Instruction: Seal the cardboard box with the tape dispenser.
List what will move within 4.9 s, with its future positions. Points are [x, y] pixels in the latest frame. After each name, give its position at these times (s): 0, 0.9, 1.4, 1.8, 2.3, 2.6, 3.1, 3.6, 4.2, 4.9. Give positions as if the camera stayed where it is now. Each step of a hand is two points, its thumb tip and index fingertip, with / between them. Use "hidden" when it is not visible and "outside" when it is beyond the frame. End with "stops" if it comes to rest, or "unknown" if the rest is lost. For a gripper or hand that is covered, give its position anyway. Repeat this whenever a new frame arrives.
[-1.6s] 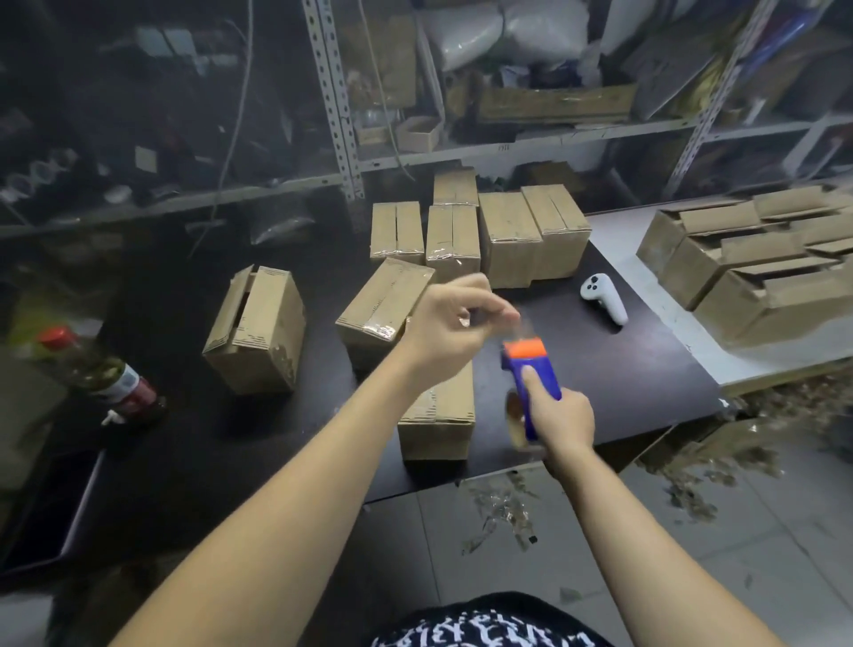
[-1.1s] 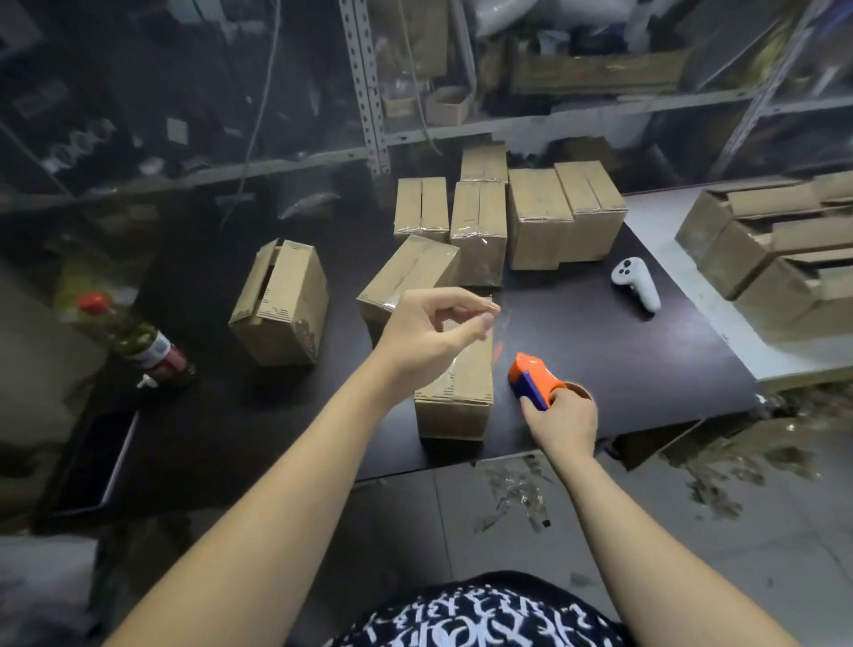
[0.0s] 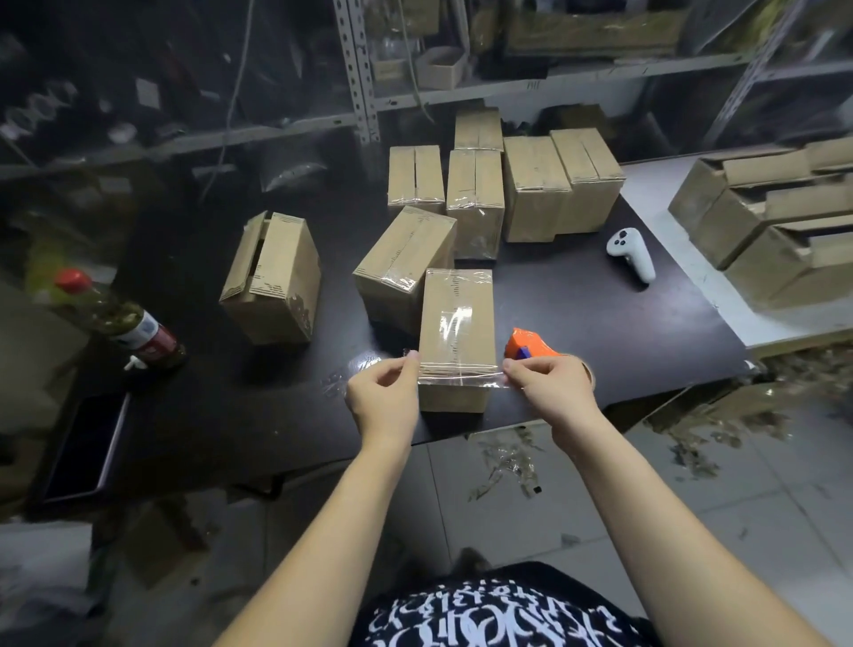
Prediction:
taped cardboard box: [458, 337] [458, 337] [458, 337] [458, 337] [458, 337] [458, 337] [458, 337] [456, 341] [438, 304] [418, 236]
taped cardboard box: [404, 264] [404, 264] [404, 264] [404, 264] [404, 264] [404, 264] [404, 264] [404, 264] [377, 252] [341, 242]
small closed cardboard box: [414, 179] [414, 179] [414, 179] [414, 179] [414, 179] [414, 179] [414, 179] [414, 179] [406, 173] [397, 164]
left hand: [411, 353]/[418, 360] [408, 362]/[413, 388] [398, 378]/[411, 364] [417, 383]/[423, 377] [413, 384]/[426, 379] [425, 376]/[428, 374] [427, 379]/[426, 378] [426, 381]/[416, 349] [410, 345]/[399, 322] [381, 272]/[379, 262]
right hand: [504, 358]/[501, 377] [492, 396]/[496, 392] [510, 374]/[506, 367] [503, 381]/[499, 360] [492, 385]/[488, 376] [496, 385]/[492, 377] [485, 386]/[492, 380] [480, 372]/[498, 345] [452, 326]/[462, 308] [433, 250]/[449, 234]

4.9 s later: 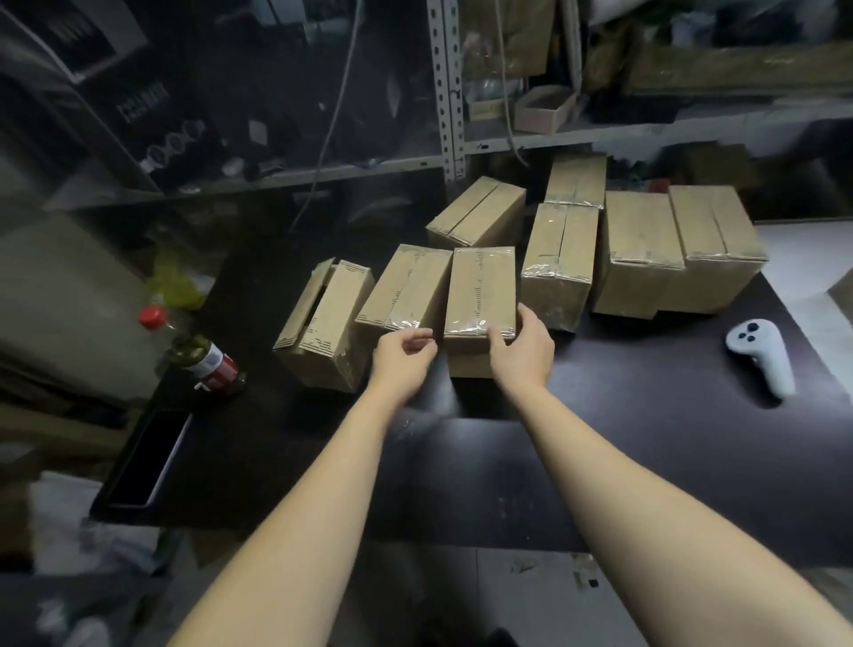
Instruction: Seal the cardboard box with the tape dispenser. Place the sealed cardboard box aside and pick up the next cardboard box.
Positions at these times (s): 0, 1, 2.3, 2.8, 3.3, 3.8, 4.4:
orange and blue tape dispenser: [620, 490] [620, 490] [620, 490] [620, 490] [613, 489] [620, 460] [574, 464]
cardboard box with loose top flaps: [327, 323] [327, 322] [471, 465] [493, 473] [490, 464] [490, 473] [485, 472]
taped cardboard box: [403, 296] [418, 306] stops
left hand: [432, 347]/[432, 333] [299, 340]/[297, 336] [425, 455]/[400, 413] [434, 455]/[430, 413] [434, 456]/[419, 421] [442, 444]/[437, 407] [542, 404]/[546, 423]
right hand: [494, 328]/[517, 309] [305, 354]/[322, 338] [505, 538]/[519, 464] [565, 504]/[555, 456] [595, 524]/[618, 515] [625, 503]/[651, 508] [527, 535]/[613, 514]

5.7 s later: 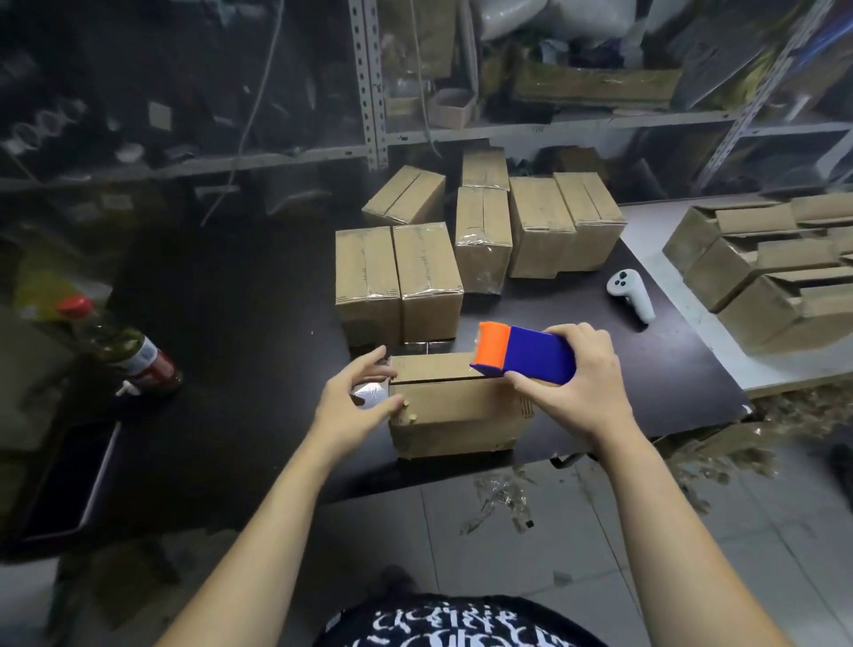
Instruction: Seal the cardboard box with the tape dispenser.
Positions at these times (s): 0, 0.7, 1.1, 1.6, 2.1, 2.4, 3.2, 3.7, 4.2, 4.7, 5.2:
orange and blue tape dispenser: [524, 354] [500, 362] [498, 361] [507, 359] [514, 362] [525, 363] [611, 418] [571, 429] [589, 416] [573, 426] [578, 417]
cardboard box with loose top flaps: [457, 406] [457, 406] [457, 406] [457, 406] [454, 394] [453, 388] [467, 384] [470, 384] [465, 375] [465, 389] [483, 399]
left hand: [402, 402]/[387, 350] [376, 382]/[383, 382] [387, 396]/[385, 400] [379, 377]/[379, 371] [420, 354]/[410, 343] [426, 346]/[419, 334] [433, 347]/[428, 333] [436, 346]/[430, 332] [442, 352]/[411, 340] [432, 371]/[397, 381] [465, 405]/[435, 436]
right hand: [509, 376]/[539, 345] [490, 363]/[515, 354] [484, 360]/[511, 348] [527, 345]/[515, 343] [516, 359]/[519, 350] [528, 362]/[530, 355] [616, 431]/[614, 413] [568, 426]/[567, 420] [585, 405]/[587, 408] [582, 397]/[569, 427] [559, 409]/[550, 424]

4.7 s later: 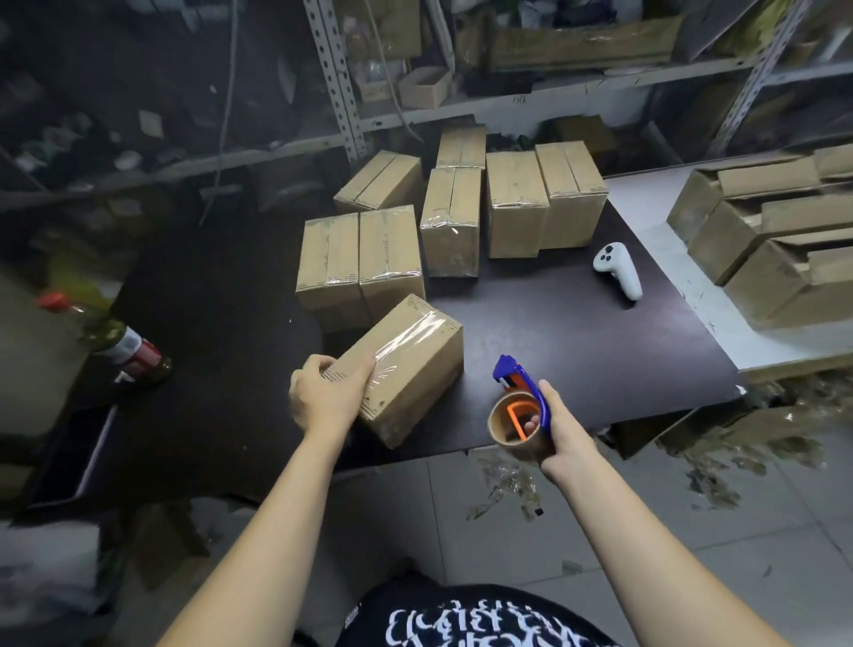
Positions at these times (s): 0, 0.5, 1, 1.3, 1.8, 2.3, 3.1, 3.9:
orange and blue tape dispenser: [520, 407] [511, 406] [450, 432] [397, 474] [399, 460] [448, 474] [529, 414] [437, 434]
left hand: [370, 353]/[340, 363] [395, 385]/[369, 416] [412, 353]/[421, 348] [419, 374]/[422, 389] [406, 355]/[403, 364] [344, 309]/[343, 318] [405, 354]/[396, 356] [389, 349]/[383, 356]
right hand: [533, 377]/[530, 409] [502, 389]/[499, 405] [474, 415]/[510, 437] [441, 452]/[486, 459] [438, 437]/[483, 444] [470, 458]/[502, 468] [539, 412]/[549, 427] [426, 382]/[396, 360]

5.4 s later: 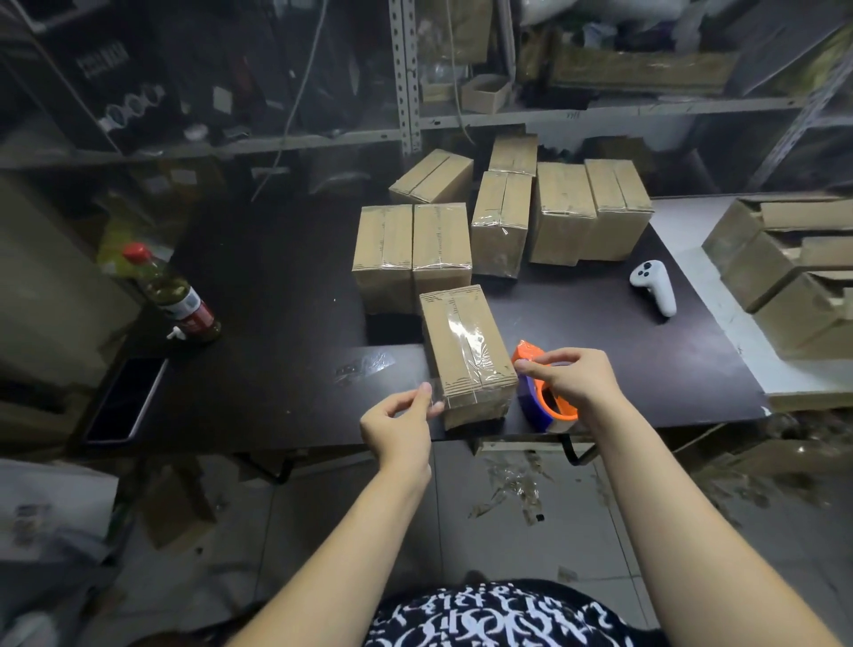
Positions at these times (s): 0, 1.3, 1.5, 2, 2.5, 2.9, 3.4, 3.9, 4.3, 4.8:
left hand: [427, 388]/[428, 396] [441, 393]/[434, 400] [434, 397]/[437, 394] [422, 407]/[434, 385] [432, 404]/[438, 395] [434, 383]/[436, 380] [432, 388]/[444, 393] [452, 396]/[442, 396] [451, 404]/[453, 383] [435, 348]/[431, 342]
right hand: [516, 360]/[531, 363] [519, 379]/[517, 371] [516, 382]/[516, 373] [508, 404]/[510, 388] [504, 398]/[498, 384] [507, 382]/[503, 375] [516, 384]/[512, 391] [489, 394]/[499, 395] [499, 391]/[513, 388] [519, 369]/[526, 380]

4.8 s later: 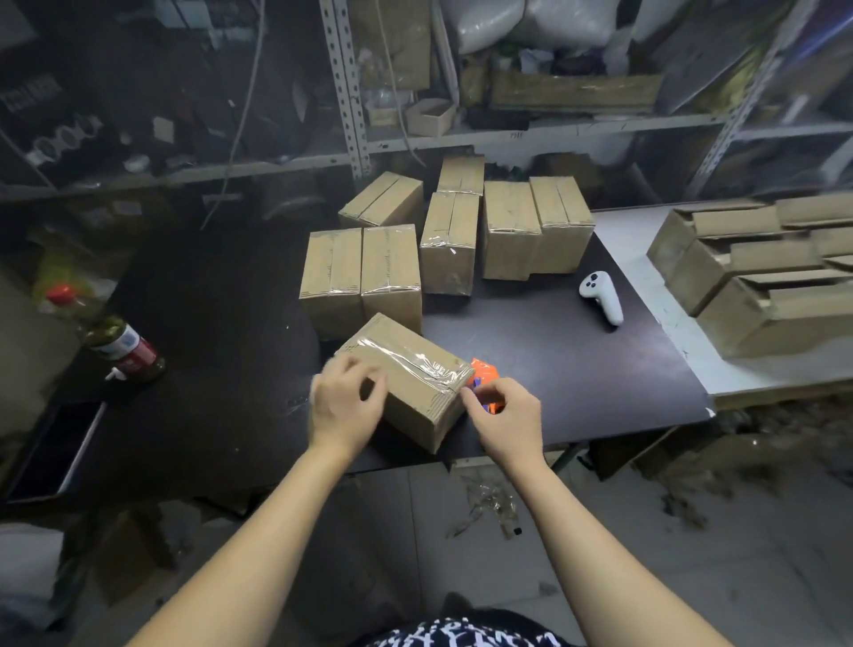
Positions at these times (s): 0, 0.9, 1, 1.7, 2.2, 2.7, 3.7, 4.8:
orange and blue tape dispenser: [489, 384] [471, 387] [472, 390] [488, 349] [409, 386] [402, 392] [463, 405] [503, 367]
cardboard box with loose top flaps: [407, 379] [375, 386] [381, 384] [409, 383] [399, 392] stops
left hand: [379, 375]/[376, 369] [350, 397]/[333, 378] [368, 397]/[350, 376] [392, 370]/[379, 352] [383, 339]/[394, 346] [377, 341]/[385, 340] [352, 290]/[353, 285] [428, 291]/[430, 285]
right hand: [465, 391]/[473, 401] [466, 391]/[482, 391] [478, 407]/[496, 409] [482, 367]/[501, 379] [419, 412]/[442, 410] [407, 414]/[438, 399] [460, 418]/[482, 422] [499, 384]/[509, 389]

